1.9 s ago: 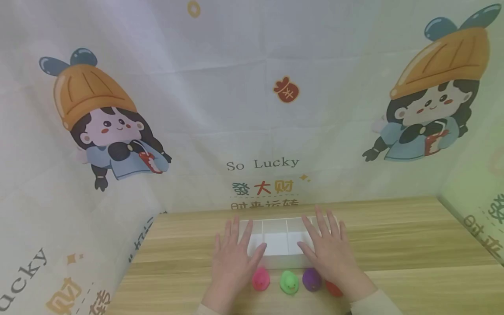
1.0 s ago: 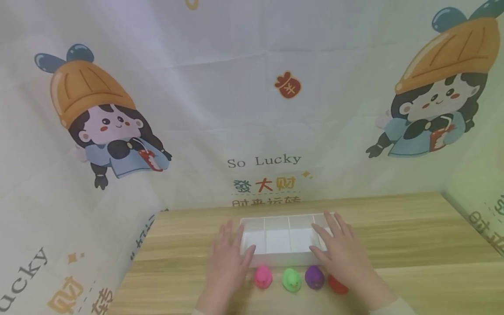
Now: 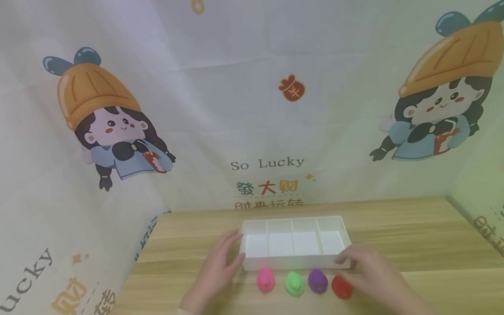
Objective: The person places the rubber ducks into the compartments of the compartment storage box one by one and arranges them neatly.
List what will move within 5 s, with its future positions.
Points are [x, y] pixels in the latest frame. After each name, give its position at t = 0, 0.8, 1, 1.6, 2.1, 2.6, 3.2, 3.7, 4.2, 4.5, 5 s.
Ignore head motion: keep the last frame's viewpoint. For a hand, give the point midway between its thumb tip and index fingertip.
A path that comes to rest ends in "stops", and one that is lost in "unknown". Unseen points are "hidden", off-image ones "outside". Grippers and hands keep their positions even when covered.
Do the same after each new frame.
red rubber duck: [342, 286] [342, 286] [342, 286] [342, 285] [341, 283] [338, 274] [328, 264] [319, 257] [309, 252] [303, 250] [291, 249]
right hand: [324, 261] [326, 279] [325, 279] [326, 280] [326, 277] [324, 268] [315, 258] [306, 254] [299, 247] [292, 245] [281, 244]

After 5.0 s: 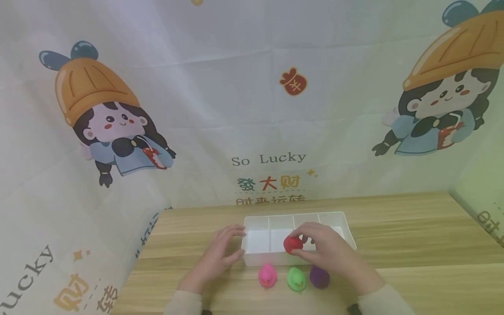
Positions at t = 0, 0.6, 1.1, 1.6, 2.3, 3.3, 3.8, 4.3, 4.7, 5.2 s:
red rubber duck: [293, 245] [284, 241] [275, 239] [268, 236] [259, 237] [259, 241] stops
right hand: [283, 240] [273, 238] [265, 236] [258, 234] [250, 232] [249, 236] [250, 236] [249, 236] [247, 232] [251, 227]

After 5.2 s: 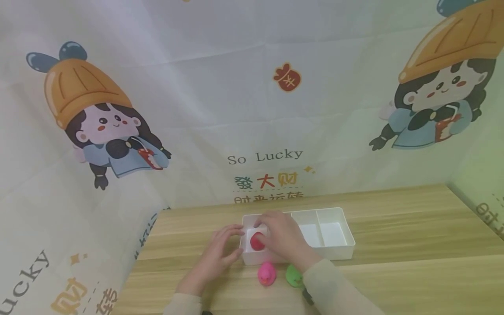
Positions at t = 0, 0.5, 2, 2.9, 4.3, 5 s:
right hand: [249, 226] [256, 227] [279, 234] [291, 240] [302, 254] [304, 266]

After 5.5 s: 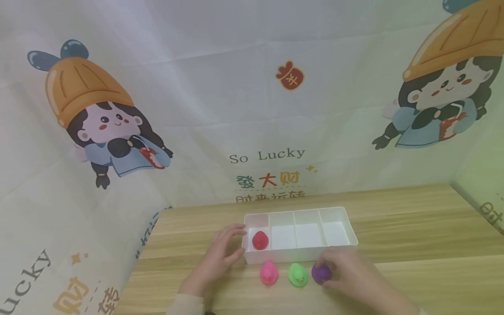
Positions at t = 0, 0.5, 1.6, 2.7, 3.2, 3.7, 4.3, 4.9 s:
purple rubber duck: [321, 273] [320, 274] [315, 270] [306, 258] [304, 254] [300, 251] [296, 245] [293, 241]
right hand: [309, 268] [308, 268] [303, 264] [297, 255] [294, 251] [291, 247] [288, 241] [285, 237]

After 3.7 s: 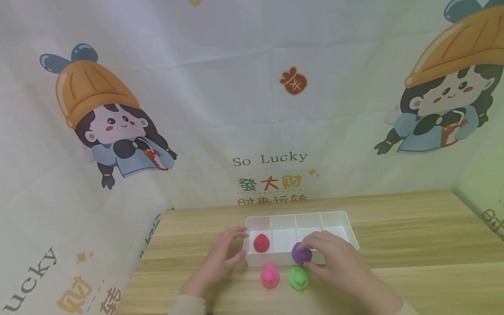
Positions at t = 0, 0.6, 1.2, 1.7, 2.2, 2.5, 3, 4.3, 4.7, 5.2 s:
purple rubber duck: [302, 254] [297, 248] [295, 243] [293, 240] [289, 239] [288, 238] [286, 237] [285, 240] stops
right hand: [292, 250] [289, 244] [286, 239] [285, 237] [281, 234] [279, 233] [276, 233] stops

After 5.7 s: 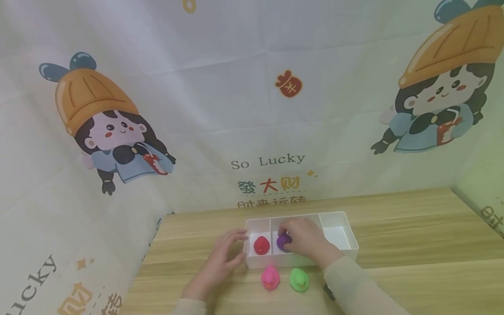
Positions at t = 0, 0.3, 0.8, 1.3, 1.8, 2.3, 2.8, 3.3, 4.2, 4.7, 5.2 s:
right hand: [274, 237] [275, 237] [272, 234] [275, 235] [277, 236] [280, 238] [281, 242] [283, 249] [287, 258] [285, 269] [288, 271]

